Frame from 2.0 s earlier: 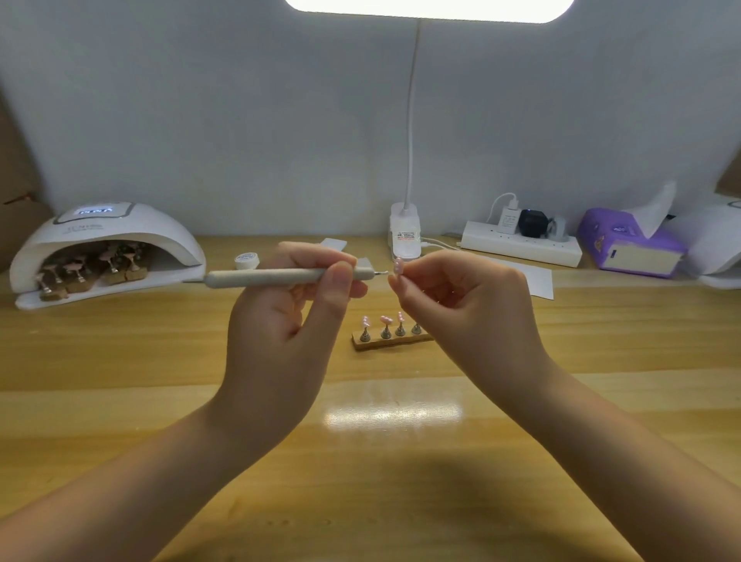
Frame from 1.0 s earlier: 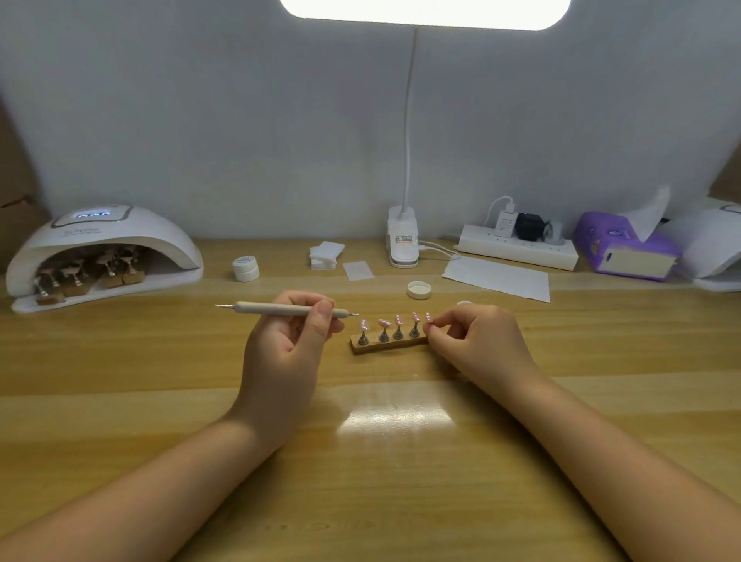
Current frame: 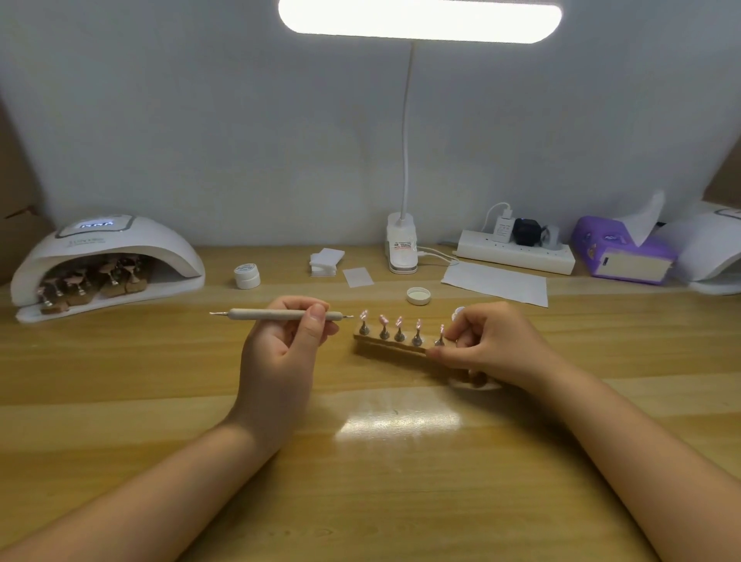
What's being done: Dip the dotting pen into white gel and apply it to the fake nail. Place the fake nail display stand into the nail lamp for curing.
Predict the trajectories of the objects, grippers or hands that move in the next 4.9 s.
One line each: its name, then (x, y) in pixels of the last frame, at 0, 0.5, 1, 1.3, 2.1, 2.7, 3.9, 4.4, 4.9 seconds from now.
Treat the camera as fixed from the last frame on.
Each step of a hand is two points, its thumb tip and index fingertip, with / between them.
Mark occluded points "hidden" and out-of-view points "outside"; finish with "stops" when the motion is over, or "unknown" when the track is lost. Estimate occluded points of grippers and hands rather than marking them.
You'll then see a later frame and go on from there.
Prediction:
white dotting pen: (282, 315) (371, 283) (558, 285) (547, 297) (542, 295) (527, 291) (521, 275) (299, 293) (308, 318)
wooden display stand with five nails: (402, 345) (487, 285) outside outside outside (730, 277) (730, 277) hidden hidden
pink fake nail on metal holder: (441, 335) (525, 288) outside outside hidden hidden hidden hidden hidden
left hand: (318, 303)/(328, 306) (397, 272)/(415, 276) (585, 281)/(592, 286) (573, 294)/(579, 301) (571, 291)/(580, 299) (555, 285)/(561, 292) (545, 274)/(558, 272) (311, 293)/(331, 274) (196, 313)/(215, 289)
right hand: (426, 354)/(443, 342) (505, 301)/(527, 302) outside outside outside outside (579, 270)/(567, 244) (318, 308)/(313, 295) (300, 318)/(304, 318)

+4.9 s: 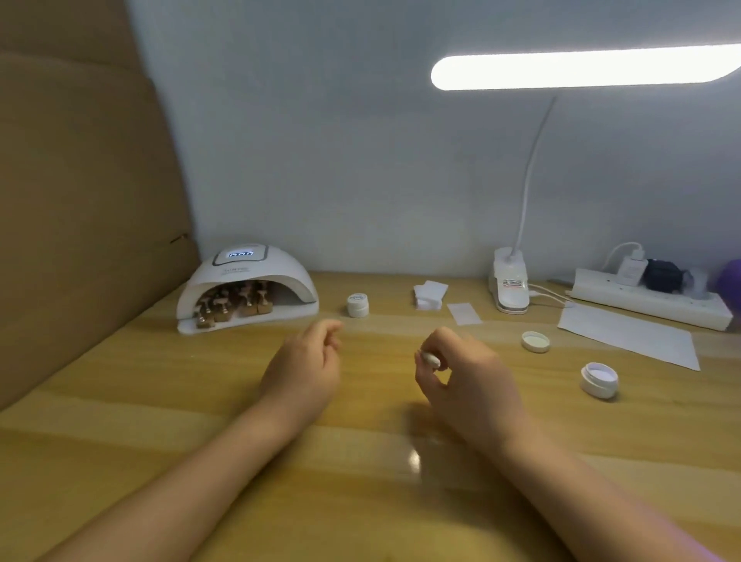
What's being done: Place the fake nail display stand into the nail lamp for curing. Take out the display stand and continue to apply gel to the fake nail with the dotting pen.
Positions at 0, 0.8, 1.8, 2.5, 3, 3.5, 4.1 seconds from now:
white dotting pen: (433, 360) (422, 366) (509, 343) (525, 397) (500, 388) (426, 322) (440, 353)
wooden display stand with four nails: hidden hidden (419, 383) (539, 425) stops
wooden display stand with five nails: hidden hidden (409, 371) (560, 395) stops
pink fake nail on metal holder: hidden hidden (440, 361) (499, 374) (560, 386) stops
pink fake nail on metal holder: hidden hidden (423, 365) (481, 376) (543, 388) stops
left hand: (325, 342)/(339, 320) (270, 308)/(234, 317) (385, 386)/(366, 368) (523, 412)/(520, 387) (510, 380)/(510, 370) (423, 309)/(450, 308) (456, 348)/(461, 330)
right hand: (424, 359)/(431, 361) (415, 371)/(419, 369) (492, 350)/(491, 343) (518, 384)/(521, 375) (514, 379)/(528, 341) (581, 381)/(605, 319) (582, 379)/(601, 329)

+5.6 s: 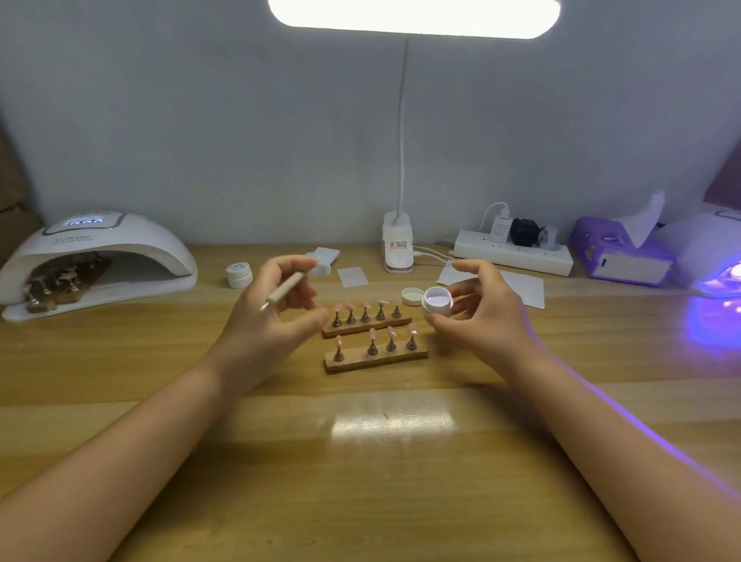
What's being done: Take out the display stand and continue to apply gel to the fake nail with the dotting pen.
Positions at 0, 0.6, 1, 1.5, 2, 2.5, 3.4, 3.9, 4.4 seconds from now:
white dotting pen: (288, 285) (288, 222) (306, 235) (300, 231) (271, 220) (278, 245) (289, 285) (288, 289) (315, 322)
open white gel jar: (438, 302) (367, 305) (356, 308) (355, 306) (357, 301) (359, 297) (445, 325) stops
left hand: (332, 305)/(321, 265) (310, 218)/(329, 237) (323, 234)/(335, 254) (320, 229)/(335, 253) (276, 201)/(307, 221) (279, 232)/(299, 239) (313, 269)/(327, 275) (313, 272)/(326, 277) (339, 313)/(350, 316)
right hand: (424, 312)/(449, 258) (355, 330)/(380, 246) (343, 337)/(369, 245) (341, 331)/(372, 244) (343, 328)/(379, 243) (348, 321)/(384, 239) (437, 335)/(454, 287) (403, 345)/(418, 349) (406, 339)/(401, 335)

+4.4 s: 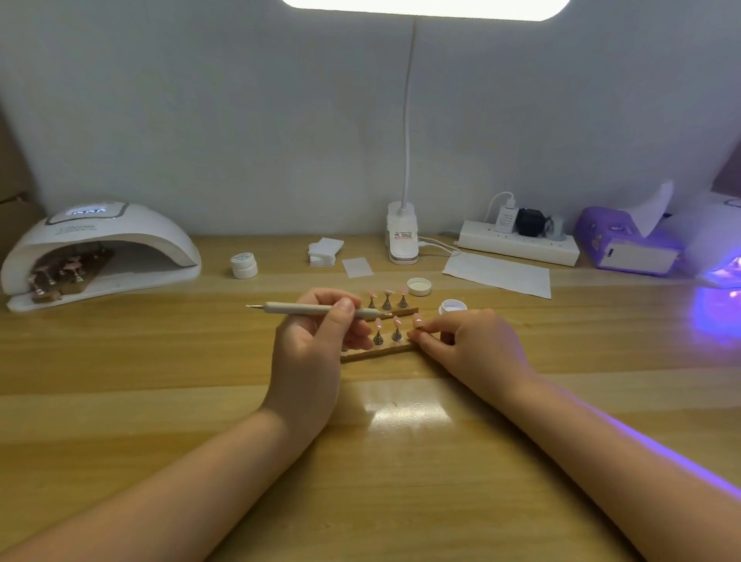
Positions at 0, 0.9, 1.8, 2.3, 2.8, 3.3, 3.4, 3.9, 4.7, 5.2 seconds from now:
white dotting pen: (323, 311) (346, 331) (351, 331) (342, 328) (349, 330) (349, 330) (351, 331) (347, 328) (351, 330) (340, 330)
left hand: (346, 301)/(358, 304) (390, 318)/(390, 317) (389, 322)/(392, 322) (381, 314)/(387, 308) (389, 322)/(394, 321) (390, 323)/(395, 323) (391, 322)/(396, 322) (392, 318)/(394, 323) (391, 322)/(394, 325) (378, 315)/(384, 309)

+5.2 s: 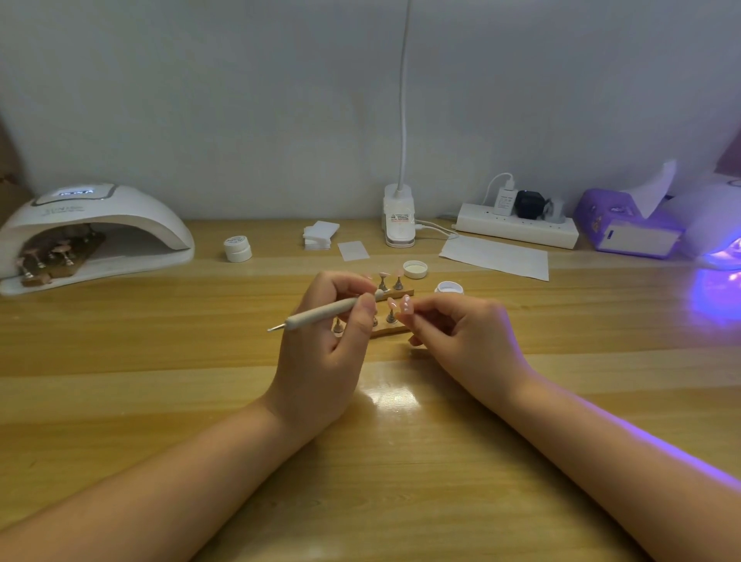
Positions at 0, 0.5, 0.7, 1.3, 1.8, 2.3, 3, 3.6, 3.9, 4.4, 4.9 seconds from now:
white dotting pen: (332, 309) (347, 317) (346, 316) (344, 315) (342, 313) (337, 311) (344, 311) (326, 305) (303, 289) (308, 293) (311, 295)
pink fake nail on metal holder: (406, 307) (406, 307) (406, 307) (406, 307) (405, 306) (405, 307) (405, 308) (406, 307) (414, 294) (410, 302) (417, 306)
left hand: (371, 294)/(376, 288) (382, 310)/(390, 308) (384, 309)/(391, 306) (385, 305)/(390, 304) (382, 307)/(390, 305) (384, 299)/(384, 296) (386, 303)/(390, 299) (368, 288)/(374, 282) (335, 270)/(343, 271) (341, 276)/(348, 275) (343, 280)/(350, 277)
right hand: (406, 317)/(400, 306) (406, 317)/(400, 306) (406, 317)/(401, 305) (405, 318)/(399, 304) (405, 318)/(399, 304) (406, 319)/(398, 303) (406, 318)/(398, 304) (406, 317)/(400, 305) (411, 302)/(411, 294) (405, 305)/(408, 305) (437, 303)/(455, 270)

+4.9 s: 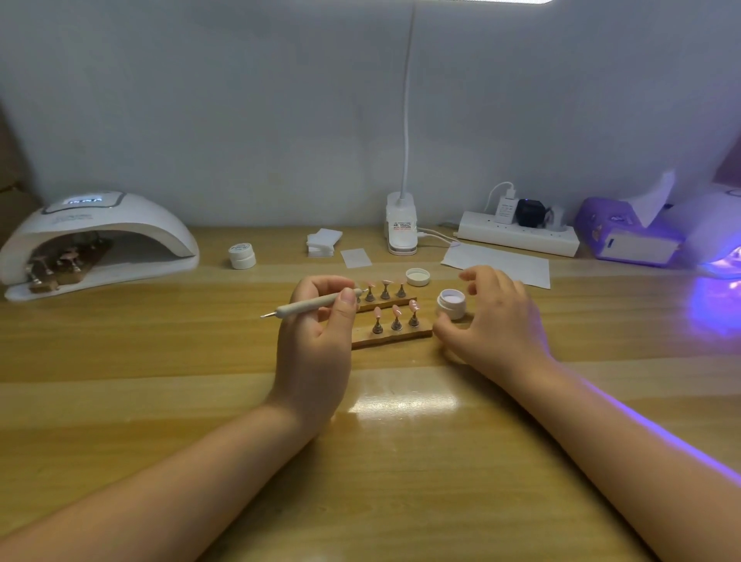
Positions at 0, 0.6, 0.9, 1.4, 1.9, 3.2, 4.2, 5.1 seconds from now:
white dotting pen: (316, 302) (318, 302) (327, 279) (347, 284) (348, 284) (304, 272) (318, 297) (326, 292)
open white gel jar: (452, 304) (462, 296) (424, 306) (411, 314) (410, 317) (460, 304) stops
pink fake nail on metal holder: (413, 314) (413, 314) (413, 314) (413, 314) (413, 314) (413, 314) (432, 307) hidden
pink fake nail on metal holder: (396, 319) (396, 319) (396, 319) (396, 319) (396, 319) (396, 319) (415, 315) (408, 317)
left hand: (347, 288)/(355, 285) (356, 291)/(363, 289) (372, 271)/(373, 281) (392, 287)/(391, 294) (393, 285)/(391, 296) (325, 262)/(344, 269) (355, 292)/(357, 296) (362, 287)/(371, 290)
right hand: (440, 311)/(458, 278) (444, 305)/(476, 254) (414, 330)/(440, 256) (401, 338)/(423, 261) (401, 340)/(423, 263) (444, 312)/(487, 258) (411, 319)/(413, 320) (405, 320)/(403, 319)

